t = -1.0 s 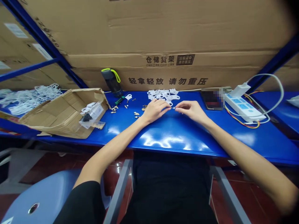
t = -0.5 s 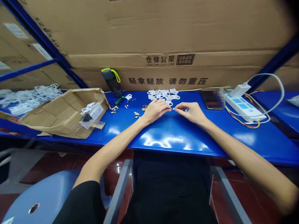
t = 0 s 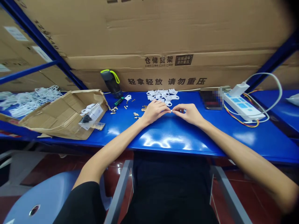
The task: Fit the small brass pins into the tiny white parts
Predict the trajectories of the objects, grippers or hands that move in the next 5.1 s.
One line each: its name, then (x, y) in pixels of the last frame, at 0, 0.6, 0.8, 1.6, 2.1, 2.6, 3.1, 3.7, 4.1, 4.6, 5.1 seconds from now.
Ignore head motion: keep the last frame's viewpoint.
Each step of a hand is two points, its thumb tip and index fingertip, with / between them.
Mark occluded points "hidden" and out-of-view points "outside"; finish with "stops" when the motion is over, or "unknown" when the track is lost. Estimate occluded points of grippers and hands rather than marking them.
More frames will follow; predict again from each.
tiny white part: (171, 111) (169, 113) (168, 116) stops
small brass pin: hidden hidden hidden hidden hidden hidden hidden hidden (160, 109) (161, 109) (167, 111)
left hand: (171, 112)/(169, 111) (170, 114)/(167, 113) (165, 106)/(163, 107) (149, 111)/(147, 109) (153, 110)/(151, 111) (161, 112)/(158, 112) (158, 111)/(159, 112) (158, 111)/(158, 111) (159, 111)/(159, 111) (160, 110)/(158, 111) (165, 110)/(165, 111)

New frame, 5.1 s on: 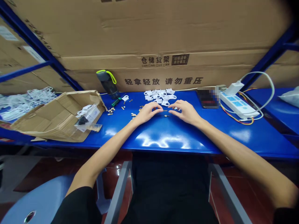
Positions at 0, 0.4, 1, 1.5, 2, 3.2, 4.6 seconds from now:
right hand: (170, 111)/(168, 109) (169, 110)/(168, 112) (175, 108)/(174, 108) (175, 108)/(174, 109) (173, 109)/(172, 109) (170, 111)/(170, 111) (169, 111)/(169, 112)

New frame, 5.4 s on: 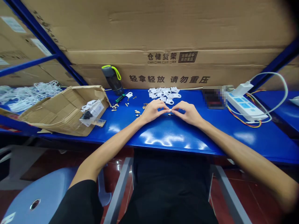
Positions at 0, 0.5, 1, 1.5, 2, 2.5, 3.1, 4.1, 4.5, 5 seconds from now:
left hand: (171, 112)/(169, 111) (169, 111)/(169, 111) (166, 111)/(167, 112) (165, 111)/(167, 109) (165, 110)/(167, 108) (165, 111)/(168, 109) (165, 111)/(168, 109) (151, 103)/(151, 103) (146, 102)/(146, 103) (148, 105)/(146, 106)
right hand: (172, 112)/(171, 113) (172, 111)/(172, 112) (172, 112)/(171, 113) (173, 112)/(172, 113) (174, 111)/(172, 104) (174, 111)/(173, 105) (175, 111)/(173, 105) (184, 109)/(183, 110) (184, 109)/(183, 110) (184, 104)/(183, 105)

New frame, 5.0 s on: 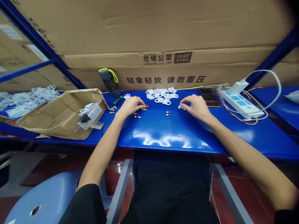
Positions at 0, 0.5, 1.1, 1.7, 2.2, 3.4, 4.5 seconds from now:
small brass pin: hidden (148, 107) (153, 110) (171, 108) stops
tiny white part: hidden hidden (177, 107) (174, 108) (173, 109) (172, 109) (169, 108)
left hand: (146, 106)/(145, 107) (149, 106)/(149, 107) (153, 109)/(151, 111) (169, 107)/(168, 108) (169, 108)/(168, 110) (171, 109)/(170, 110) (168, 108)/(168, 109)
right hand: (181, 104)/(181, 105) (182, 104)/(180, 105) (178, 107)/(176, 107) (175, 109)/(173, 109) (173, 110)/(173, 111) (170, 111)/(173, 111) (173, 108)/(172, 109)

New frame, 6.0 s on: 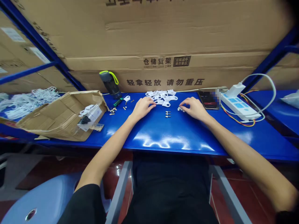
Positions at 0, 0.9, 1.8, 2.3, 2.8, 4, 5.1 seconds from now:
small brass pin: hidden (146, 107) hidden hidden (166, 108) (169, 111) (169, 111)
left hand: (156, 105)/(156, 105) (147, 107)/(146, 108) (166, 110)/(166, 110) (168, 111)/(167, 110) (165, 108)/(164, 108) (168, 112)/(166, 111) (167, 113)/(166, 114)
right hand: (181, 106)/(179, 108) (179, 109)/(179, 110) (170, 111)/(169, 112) (171, 111)/(170, 112) (179, 110)/(178, 110) (171, 113)/(171, 111) (171, 115)/(169, 113)

